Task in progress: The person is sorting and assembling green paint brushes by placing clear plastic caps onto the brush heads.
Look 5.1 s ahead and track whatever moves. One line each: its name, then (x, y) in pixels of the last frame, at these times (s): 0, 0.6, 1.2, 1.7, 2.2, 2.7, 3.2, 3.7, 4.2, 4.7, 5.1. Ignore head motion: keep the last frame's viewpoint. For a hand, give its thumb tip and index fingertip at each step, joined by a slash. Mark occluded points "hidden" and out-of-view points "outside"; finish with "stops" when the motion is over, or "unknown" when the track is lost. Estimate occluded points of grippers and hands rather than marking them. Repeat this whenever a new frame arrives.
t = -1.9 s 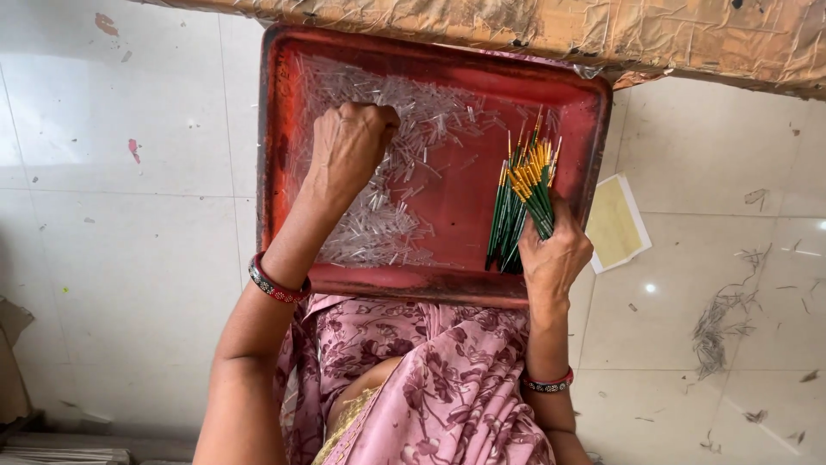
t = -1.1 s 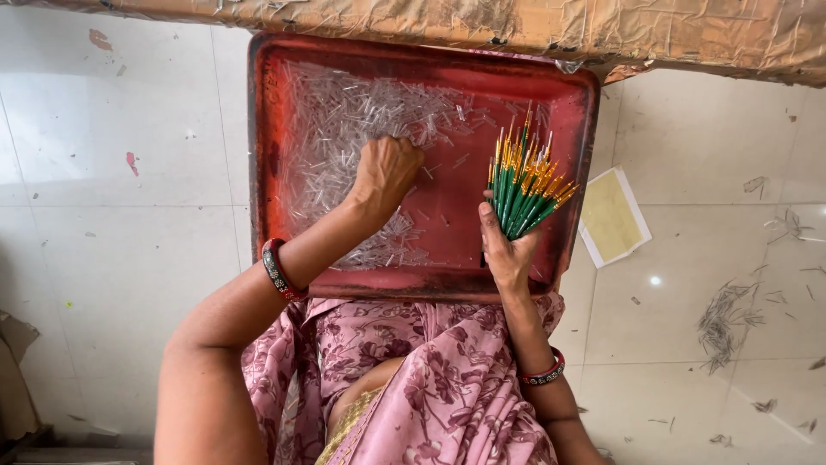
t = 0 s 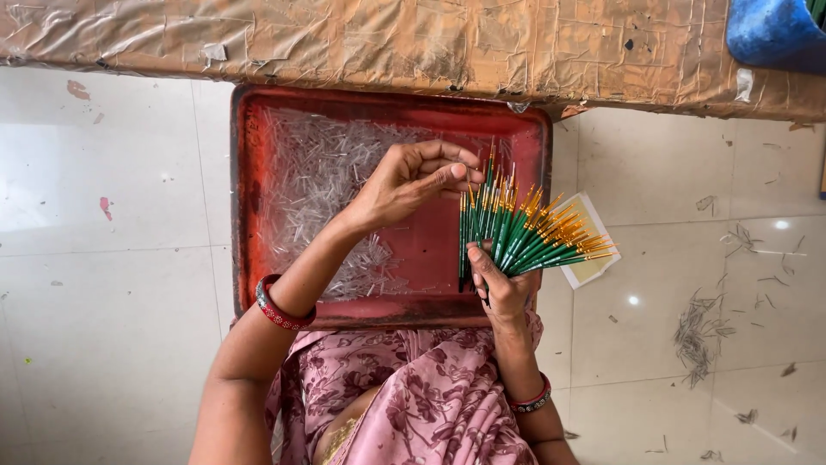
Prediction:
bunch of green paint brushes: (527, 243) (527, 240) (528, 243) (532, 226) (532, 243) (504, 229) (523, 239) (515, 240) (512, 210) (528, 214) (534, 240)
left hand: (457, 169)/(473, 161) (446, 173)/(452, 159) (463, 181)/(471, 179) (450, 199)/(448, 191) (455, 163)/(473, 162) (445, 179)/(442, 161) (461, 174)/(476, 168) (466, 193)/(459, 196) (378, 182)/(378, 188) (434, 209)/(425, 201) (464, 174)/(480, 169)
right hand: (478, 251)/(486, 245) (480, 244)/(485, 240) (481, 246)/(483, 241) (492, 227)/(491, 221) (480, 250)/(481, 242) (476, 226)/(483, 220) (474, 243)/(475, 242) (469, 244)/(471, 240) (501, 210)/(510, 202) (489, 223)/(491, 215) (486, 247)/(485, 243)

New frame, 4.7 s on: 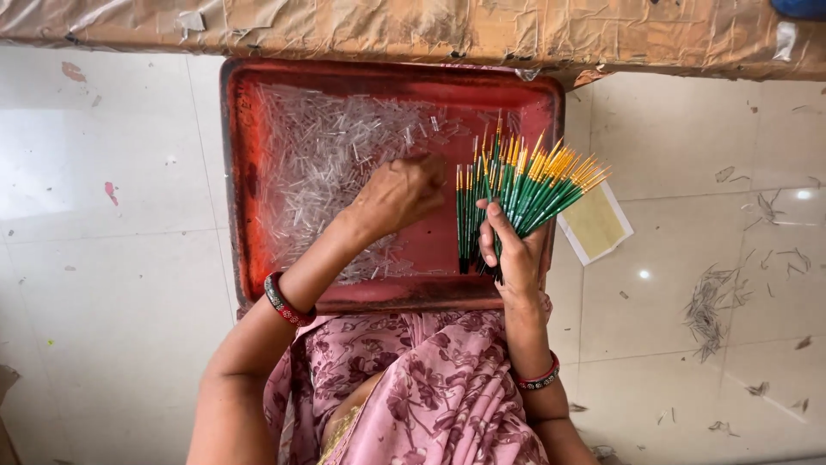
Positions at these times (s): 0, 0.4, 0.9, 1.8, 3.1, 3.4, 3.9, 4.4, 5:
bunch of green paint brushes: (536, 196) (542, 223) (493, 209) (533, 227) (480, 188) (481, 187) (543, 210) (541, 220) (543, 199)
left hand: (436, 191)/(428, 183) (466, 156)/(483, 149) (461, 158)/(463, 148) (463, 145)/(479, 143) (413, 154)/(417, 162) (426, 192)/(428, 181) (465, 171)/(477, 157) (472, 159)/(483, 155) (453, 165)/(454, 160)
right hand: (494, 206)/(496, 198) (491, 231)/(490, 227) (473, 208)/(483, 199) (477, 231)/(478, 228) (464, 200)/(459, 202) (465, 199)/(461, 195) (491, 217)/(485, 215) (487, 225)/(492, 216) (501, 205)/(493, 200)

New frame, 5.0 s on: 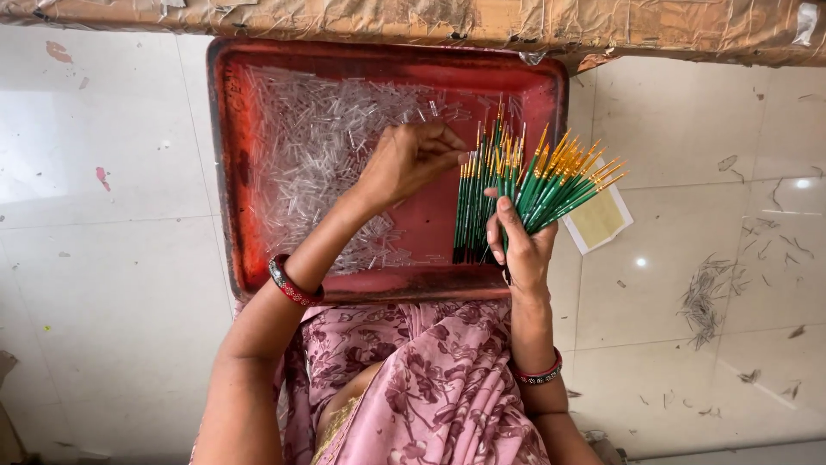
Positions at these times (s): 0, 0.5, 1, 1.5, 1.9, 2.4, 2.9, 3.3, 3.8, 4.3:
bunch of green paint brushes: (550, 192) (545, 212) (512, 201) (478, 202) (509, 187) (494, 187) (497, 188) (524, 189) (563, 185) (544, 218)
left hand: (456, 156)/(457, 150) (474, 153)/(486, 156) (465, 168)/(459, 156) (357, 156)/(361, 150) (373, 192)/(367, 190) (336, 151)/(338, 149) (364, 159)/(368, 156) (370, 150)/(366, 159) (381, 139)/(394, 142) (461, 137)/(482, 127)
right hand: (505, 199)/(497, 193) (488, 216)/(491, 208) (479, 197)/(473, 193) (451, 221)/(441, 227) (474, 198)/(462, 198) (459, 199)/(448, 202) (461, 200)/(450, 201) (496, 194)/(492, 176) (526, 198)/(523, 185) (488, 222)/(490, 217)

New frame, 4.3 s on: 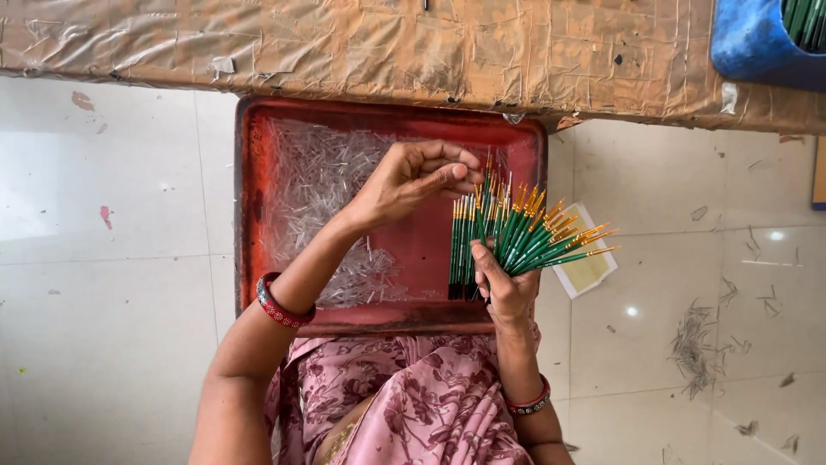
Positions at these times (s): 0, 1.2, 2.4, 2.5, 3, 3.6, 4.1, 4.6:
bunch of green paint brushes: (530, 243) (526, 243) (532, 229) (530, 237) (524, 239) (525, 220) (519, 236) (494, 219)
left hand: (458, 170)/(475, 163) (455, 170)/(474, 166) (464, 190)/(471, 178) (464, 178)/(476, 172) (468, 179)/(474, 178) (458, 191)/(460, 182) (456, 162)/(472, 160) (446, 156)/(438, 159)
right hand: (481, 246)/(483, 242) (478, 244)/(476, 245) (487, 232)/(482, 232) (482, 240)/(478, 238) (479, 240)/(479, 234) (495, 221)/(492, 208) (473, 243)/(480, 234) (472, 222)/(473, 222)

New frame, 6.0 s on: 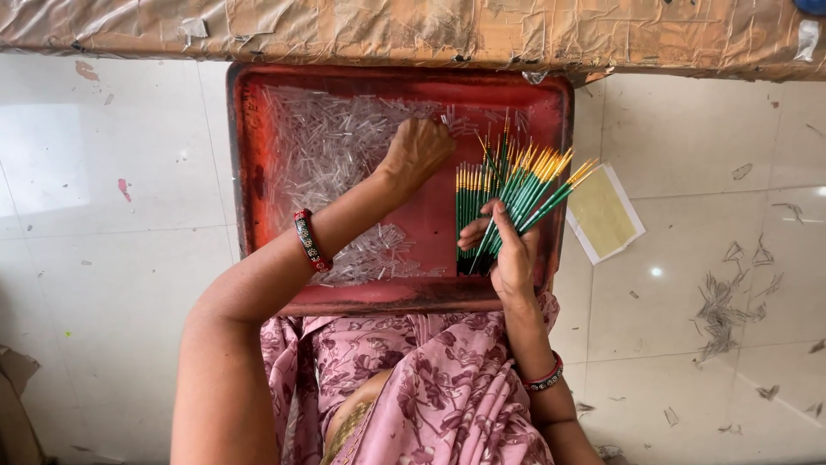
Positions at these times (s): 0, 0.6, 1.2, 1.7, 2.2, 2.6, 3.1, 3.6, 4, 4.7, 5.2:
bunch of green paint brushes: (527, 199) (560, 194) (543, 226) (498, 208) (537, 218) (538, 219) (540, 200) (536, 221) (502, 207) (532, 219) (497, 197)
left hand: (405, 153)/(431, 141) (424, 155)/(433, 144) (456, 149)/(479, 142) (446, 156)/(459, 137) (466, 154)/(483, 147) (470, 159)/(483, 155) (457, 172)/(458, 159) (460, 142)/(479, 139) (459, 150)/(462, 133) (463, 145)/(483, 142) (446, 141)/(446, 115)
right hand: (501, 206)/(481, 211) (518, 198)/(515, 180) (486, 231)/(491, 220) (475, 207)/(482, 196) (485, 223)/(487, 217) (486, 220)/(483, 217) (506, 201)/(510, 184) (482, 227)/(486, 220) (482, 207)/(486, 200) (483, 226)/(493, 217) (487, 202)/(486, 195)

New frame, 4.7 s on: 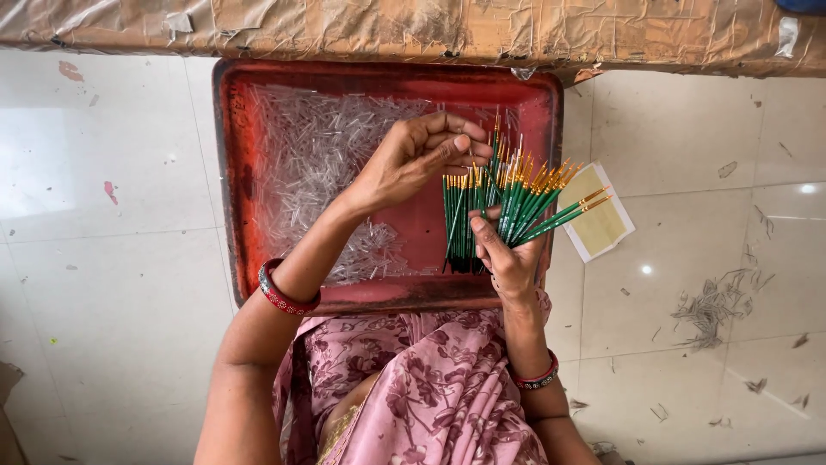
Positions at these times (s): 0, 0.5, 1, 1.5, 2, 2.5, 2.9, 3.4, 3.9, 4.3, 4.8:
bunch of green paint brushes: (528, 213) (493, 192) (493, 211) (490, 208) (481, 224) (501, 198) (516, 217) (528, 229) (526, 247) (498, 229) (531, 235)
left hand: (460, 139)/(479, 136) (442, 137)/(441, 110) (353, 108)/(348, 99) (400, 139)/(383, 113) (401, 159)/(403, 157) (389, 141)/(389, 144) (384, 162)/(387, 162) (446, 207)/(449, 195) (452, 181)/(469, 180) (451, 176)/(454, 162) (467, 184)/(485, 180)
right hand: (479, 221)/(489, 212) (482, 197)/(482, 191) (472, 222)/(456, 227) (464, 225)/(445, 235) (458, 233)/(441, 249) (483, 208)/(462, 203) (493, 233)/(470, 224) (498, 242)/(482, 244) (482, 259)/(488, 250) (481, 237)/(482, 226) (486, 245)/(485, 240)

